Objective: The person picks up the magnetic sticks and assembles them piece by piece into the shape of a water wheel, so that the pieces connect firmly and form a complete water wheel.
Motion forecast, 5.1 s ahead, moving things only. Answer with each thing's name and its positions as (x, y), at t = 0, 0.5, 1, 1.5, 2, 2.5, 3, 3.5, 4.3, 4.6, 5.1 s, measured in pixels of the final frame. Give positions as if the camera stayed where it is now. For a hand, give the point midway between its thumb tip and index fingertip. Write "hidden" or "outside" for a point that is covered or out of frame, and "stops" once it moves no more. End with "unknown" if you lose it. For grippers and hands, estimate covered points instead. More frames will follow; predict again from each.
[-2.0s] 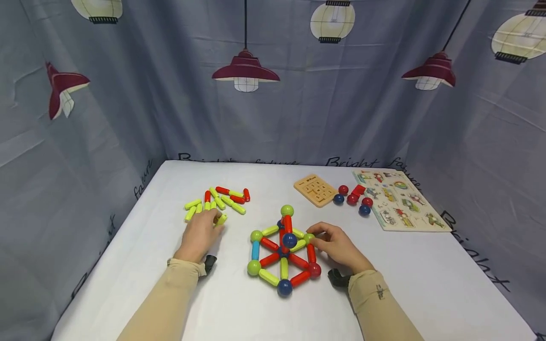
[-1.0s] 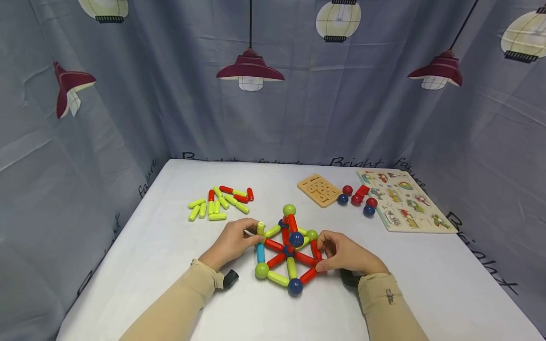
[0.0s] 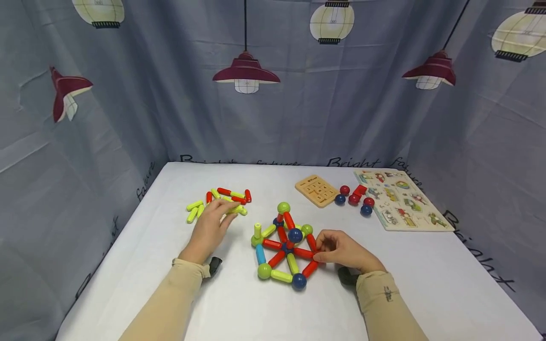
magnetic stick-and-ball wheel structure: (288, 249) (288, 249) (287, 249) (288, 248) (281, 257) (280, 259) (281, 259) (283, 260) (283, 259) (282, 258) (288, 247)
yellow-green magnetic stick: (258, 230) (258, 230) (258, 230) (258, 230) (279, 219) (281, 219) (281, 219) hidden hidden hidden (271, 217)
yellow-green magnetic stick: (232, 208) (279, 231) (280, 231) (278, 228) (277, 226) (280, 227) (280, 227) (280, 227) (280, 227) (280, 227) (280, 220)
dark blue magnetic ball: (366, 210) (366, 210) (366, 210) (366, 210) (366, 210) (366, 207) (363, 211) (315, 197) (282, 212) (282, 212) (273, 208)
left hand: (245, 216) (283, 235) (285, 232) (261, 237) (259, 242) (264, 241) (282, 257) (285, 258) (287, 258) (275, 241) (265, 246)
right hand: (321, 254) (320, 254) (320, 250) (319, 233) (322, 267) (368, 207) (366, 210) (320, 194) (291, 203) (326, 236) (323, 249)

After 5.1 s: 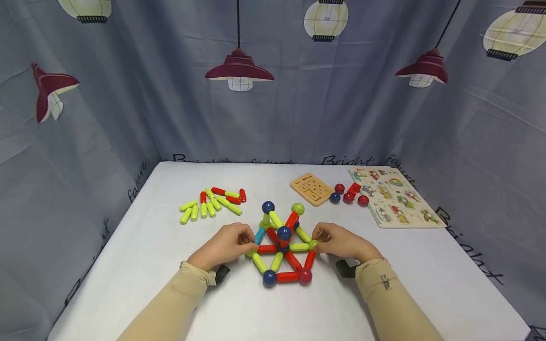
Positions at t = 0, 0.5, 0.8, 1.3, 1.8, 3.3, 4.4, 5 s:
yellow-green magnetic stick: (276, 220) (275, 219) (275, 219) (275, 219) (275, 219) (275, 219) (281, 215) (292, 223)
dark blue magnetic ball: (268, 207) (265, 207) (265, 207) (265, 207) (265, 207) (265, 207) (280, 203) (305, 215)
yellow-green magnetic stick: (235, 209) (235, 209) (235, 218) (252, 239) (253, 241) hidden (254, 227) hidden
yellow-green magnetic stick: (224, 202) (224, 202) (224, 202) (224, 202) (233, 212) (271, 231) (268, 222) (277, 216)
left hand: (260, 246) (242, 214) (242, 220) (260, 242) (240, 212) (275, 235) (259, 250) (256, 242)
right hand: (318, 248) (315, 236) (315, 237) (315, 237) (315, 236) (315, 237) (318, 233) (333, 223)

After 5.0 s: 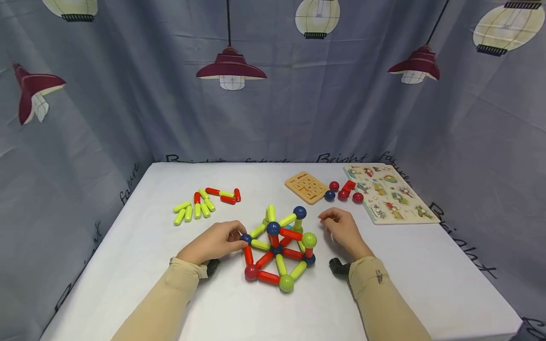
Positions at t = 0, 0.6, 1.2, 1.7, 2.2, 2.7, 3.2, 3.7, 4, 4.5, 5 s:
dark blue magnetic ball: (329, 196) (328, 197) (273, 196) (268, 202) (269, 202) (272, 201) (275, 200) (276, 200) (276, 200) (273, 198) (269, 196)
yellow-green magnetic stick: (205, 210) (205, 210) (205, 210) (205, 210) (205, 210) (205, 210) (205, 210) (208, 213) (210, 215) (212, 218) (247, 224)
right hand: (328, 221) (328, 194) (276, 197) (272, 202) (315, 219) (311, 232) (310, 233) (310, 233) (314, 241) stops

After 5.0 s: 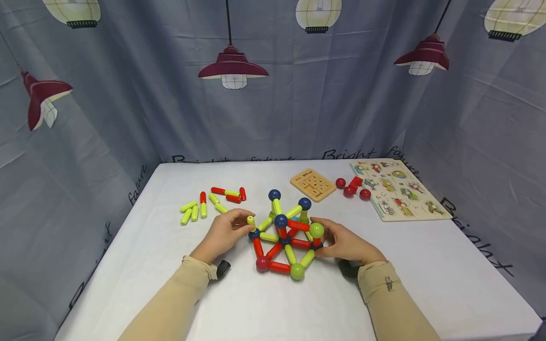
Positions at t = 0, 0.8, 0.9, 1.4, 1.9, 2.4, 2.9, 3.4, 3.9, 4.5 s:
magnetic stick-and-ball wheel structure: (285, 239) (286, 236) (286, 237) (286, 237) (286, 237) (286, 237) (286, 237) (283, 238) (278, 248) (279, 248)
yellow-green magnetic stick: (304, 214) (302, 211) (302, 211) (302, 211) (302, 211) (302, 211) (302, 211) (309, 221) (305, 263) (306, 264)
yellow-green magnetic stick: (293, 212) (293, 210) (293, 210) (293, 210) (293, 210) (293, 210) (293, 210) (295, 215) (291, 238) (292, 239)
dark blue magnetic ball: (305, 204) (303, 201) (303, 201) (303, 201) (303, 201) (303, 201) (303, 201) (310, 210) (306, 251) (307, 252)
yellow-green magnetic stick: (274, 206) (271, 206) (271, 206) (271, 206) (271, 206) (271, 206) (271, 206) (288, 217) (307, 230) (308, 231)
yellow-green magnetic stick: (277, 207) (277, 207) (277, 207) (277, 207) (277, 207) (277, 207) (277, 207) (281, 206) (294, 222) (295, 224)
dark blue magnetic ball: (274, 195) (272, 196) (272, 196) (272, 196) (272, 196) (272, 196) (272, 196) (282, 194) (310, 218) (311, 220)
yellow-green magnetic stick: (221, 208) (221, 208) (221, 208) (232, 221) (242, 207) (267, 220) (265, 219) (265, 213) (279, 212) (280, 214)
left hand: (257, 222) (244, 209) (234, 207) (238, 222) (248, 213) (270, 222) (260, 235) (257, 238) (256, 232) (256, 231)
right hand: (317, 238) (321, 235) (320, 236) (320, 237) (320, 237) (319, 237) (322, 235) (324, 231) (326, 242) (350, 189)

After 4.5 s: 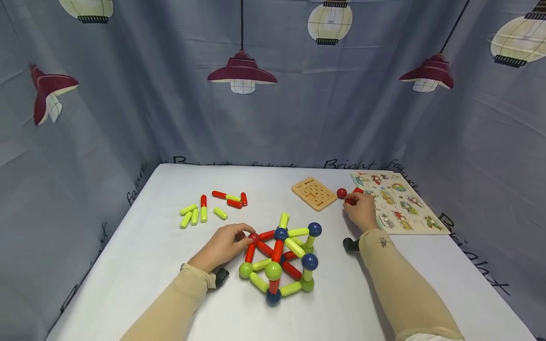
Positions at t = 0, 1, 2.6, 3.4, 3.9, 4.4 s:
magnetic stick-and-ball wheel structure: (281, 257) (280, 257) (280, 257) (285, 253) (289, 249) (287, 247)
yellow-green magnetic stick: (308, 274) (308, 274) (308, 274) (290, 279) (275, 270) (268, 264)
yellow-green magnetic stick: (295, 247) (295, 247) (295, 247) (290, 246) (286, 241) (281, 238)
dark blue magnetic ball: (310, 261) (310, 261) (310, 261) (292, 265) (278, 256) (270, 251)
yellow-green magnetic stick: (311, 240) (311, 240) (311, 240) (317, 258) (312, 268) (304, 270)
dark blue magnetic ball: (315, 229) (315, 229) (315, 229) (322, 246) (316, 257) (307, 258)
yellow-green magnetic stick: hidden hidden hidden (310, 227) (321, 238) (320, 242)
yellow-green magnetic stick: (284, 221) (284, 221) (284, 221) (302, 223) (311, 228) (309, 229)
red magnetic ball: (350, 201) (288, 208) (287, 209) (314, 216) (328, 228) (327, 233)
left hand: (258, 238) (264, 237) (263, 237) (256, 240) (261, 246) (228, 219)
right hand: (352, 199) (292, 207) (325, 252) (322, 256) (322, 247) (322, 250)

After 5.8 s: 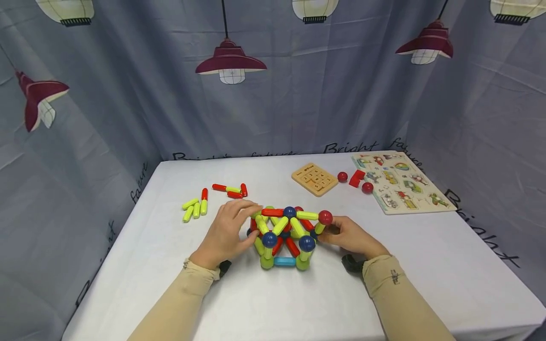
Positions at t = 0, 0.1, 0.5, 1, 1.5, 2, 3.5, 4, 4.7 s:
yellow-green magnetic stick: (203, 207) (203, 207) (207, 206) (221, 213) (227, 217) (261, 217) (287, 239) (287, 239) hidden
red magnetic stick: (205, 194) (205, 194) (211, 196) (220, 198) (216, 208) (216, 208) (216, 208) (232, 217) (314, 223)
left hand: (261, 218) (246, 210) (225, 214) (229, 213) (235, 217) (265, 217) (281, 218) (237, 218) (312, 226)

